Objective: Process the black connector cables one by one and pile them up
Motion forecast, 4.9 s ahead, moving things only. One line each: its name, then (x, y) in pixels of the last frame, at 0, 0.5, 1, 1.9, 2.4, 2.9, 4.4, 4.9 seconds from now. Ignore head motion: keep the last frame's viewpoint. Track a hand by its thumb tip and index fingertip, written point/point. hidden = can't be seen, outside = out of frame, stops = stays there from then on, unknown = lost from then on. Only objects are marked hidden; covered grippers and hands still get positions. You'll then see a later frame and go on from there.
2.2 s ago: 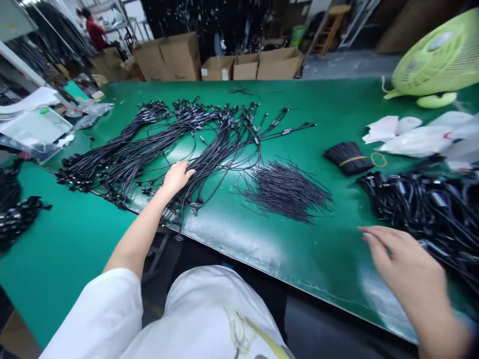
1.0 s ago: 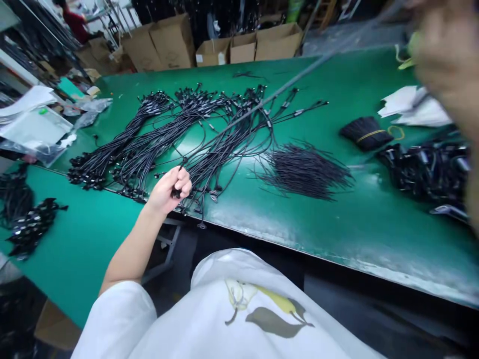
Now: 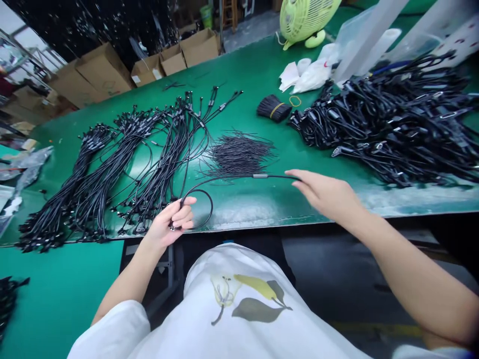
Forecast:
black connector cable: (208, 185) (234, 202) (235, 204) (241, 210) (235, 227) (234, 235) (227, 192) (232, 198)
black twist tie: hidden hidden hidden hidden hidden hidden (252, 164) (263, 167)
left hand: (182, 200)/(192, 199) (228, 213)/(232, 222) (232, 207)/(237, 212) (242, 230)/(241, 240) (236, 230)/(227, 238) (233, 239)/(228, 244) (227, 199)/(231, 198) (235, 202)/(238, 197)
right hand: (295, 184)/(285, 180) (236, 208)/(239, 199) (242, 189)/(243, 201) (246, 185)/(238, 202) (235, 234)/(237, 228) (240, 242)/(241, 241) (257, 162)/(254, 164) (268, 167)/(265, 169)

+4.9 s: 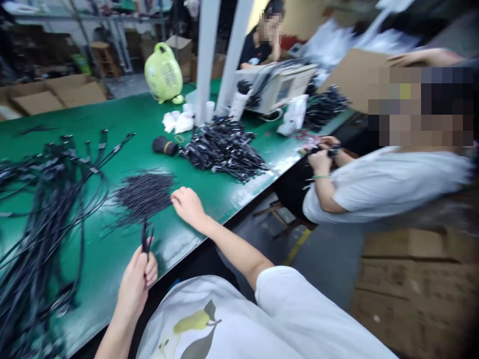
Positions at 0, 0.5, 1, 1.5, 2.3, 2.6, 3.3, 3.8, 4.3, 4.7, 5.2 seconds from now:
black connector cable: (146, 244) (159, 232) (167, 246) (144, 236) (153, 241) (151, 245) (167, 228) (244, 165) hidden hidden hidden
black twist tie: (170, 198) (163, 210) (154, 223) (144, 240) (152, 252) (152, 255) (168, 232) hidden hidden hidden hidden
left hand: (149, 248)/(154, 239) (160, 251)/(159, 252) (163, 263)/(167, 267) (149, 243)/(153, 230) (153, 258)/(155, 258) (151, 258)/(154, 248) (167, 235)/(166, 223) (159, 325)/(180, 288) (92, 293)/(94, 269) (43, 268)/(40, 263) outside
right hand: (173, 197)/(173, 200) (156, 263)/(154, 262) (156, 281)/(160, 272) (146, 242)/(147, 243) (155, 245)/(159, 249) (150, 253)/(160, 261) (167, 243)/(161, 224) (244, 166)/(242, 160) (195, 201)/(192, 201) (116, 229)/(115, 229) (58, 178)/(60, 184)

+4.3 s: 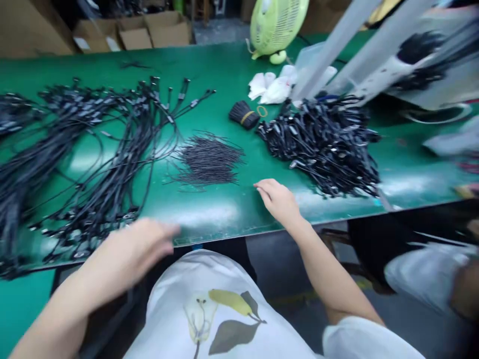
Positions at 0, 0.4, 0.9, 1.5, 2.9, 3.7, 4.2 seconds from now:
black connector cable: hidden hidden (112, 175) (117, 199) (187, 212) (200, 224) (205, 274)
left hand: (157, 232)/(161, 212) (120, 188)/(119, 182) (58, 248)/(73, 246) (111, 228)/(130, 222) (176, 215)/(186, 226) (195, 231)/(196, 245) (203, 281)/(193, 279)
right hand: (259, 188)/(253, 186) (177, 182)/(174, 181) (147, 114)/(146, 122) (197, 222)/(207, 224) (196, 195)/(195, 203) (215, 208)/(197, 204) (204, 281)/(213, 287)

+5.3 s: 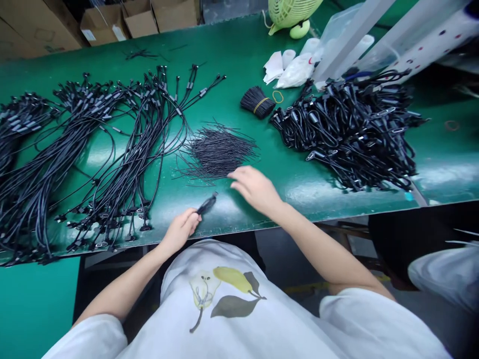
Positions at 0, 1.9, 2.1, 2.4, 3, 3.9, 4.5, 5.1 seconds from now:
black connector cable: (204, 207) (187, 190) (191, 195) (196, 214) (206, 213) (226, 221) (392, 155) hidden
left hand: (202, 214)/(201, 222) (192, 210)/(193, 191) (186, 205)/(194, 189) (195, 235)/(210, 236) (210, 239)/(213, 254) (226, 224)/(228, 219) (187, 225)/(187, 214) (133, 182)/(133, 179)

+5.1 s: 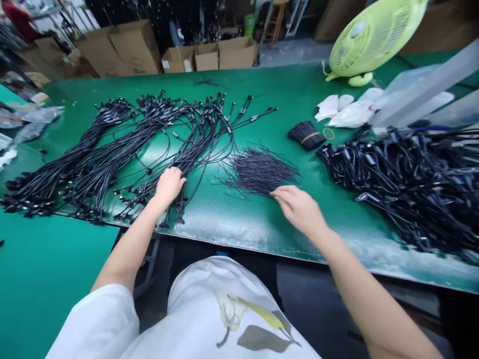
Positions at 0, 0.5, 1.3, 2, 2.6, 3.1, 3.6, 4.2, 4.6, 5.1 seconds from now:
black connector cable: hidden (189, 166) (261, 222) (246, 189) (234, 200) (249, 222) (258, 229) (263, 249) (267, 264) (279, 275)
left hand: (181, 177)/(180, 174) (160, 205)/(166, 202) (255, 253)/(259, 254) (223, 215)/(224, 219) (202, 199)/(213, 195) (247, 223)/(252, 223) (248, 227)/(247, 239) (262, 258)/(260, 268) (264, 262)/(261, 280) (269, 264)/(283, 285)
right hand: (279, 198)/(272, 197) (220, 131)/(218, 133) (269, 255)/(269, 255) (341, 268)/(338, 271) (310, 228)/(301, 222) (265, 264)/(268, 270) (271, 212)/(265, 225) (278, 214)/(258, 218) (301, 228)/(267, 242) (324, 242)/(283, 255)

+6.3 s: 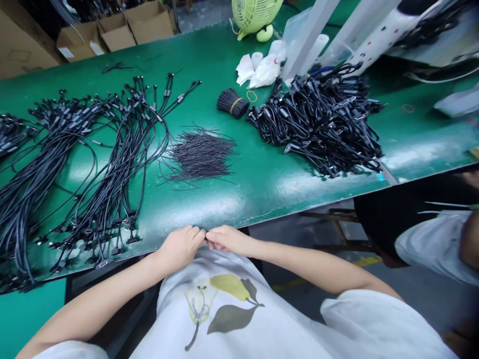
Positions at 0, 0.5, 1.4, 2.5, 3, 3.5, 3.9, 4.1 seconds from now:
black connector cable: (206, 239) (201, 235) (201, 201) (209, 208) (196, 210) (200, 218) (208, 221) (215, 208)
black twist tie: hidden hidden (224, 169) hidden (200, 209) (202, 223) (208, 218) (217, 210)
left hand: (203, 240)/(202, 245) (200, 237)/(200, 247) (198, 210)/(202, 202) (200, 220)/(202, 207) (195, 218)/(204, 217) (199, 231)/(204, 241) (208, 213)/(210, 205) (221, 214)/(225, 207)
right hand: (204, 235)/(212, 247) (202, 241)/(209, 234) (225, 171)/(224, 174) (198, 218)/(200, 216) (202, 204)/(201, 213) (202, 217)/(205, 220) (211, 213)/(212, 222) (216, 209)/(220, 220)

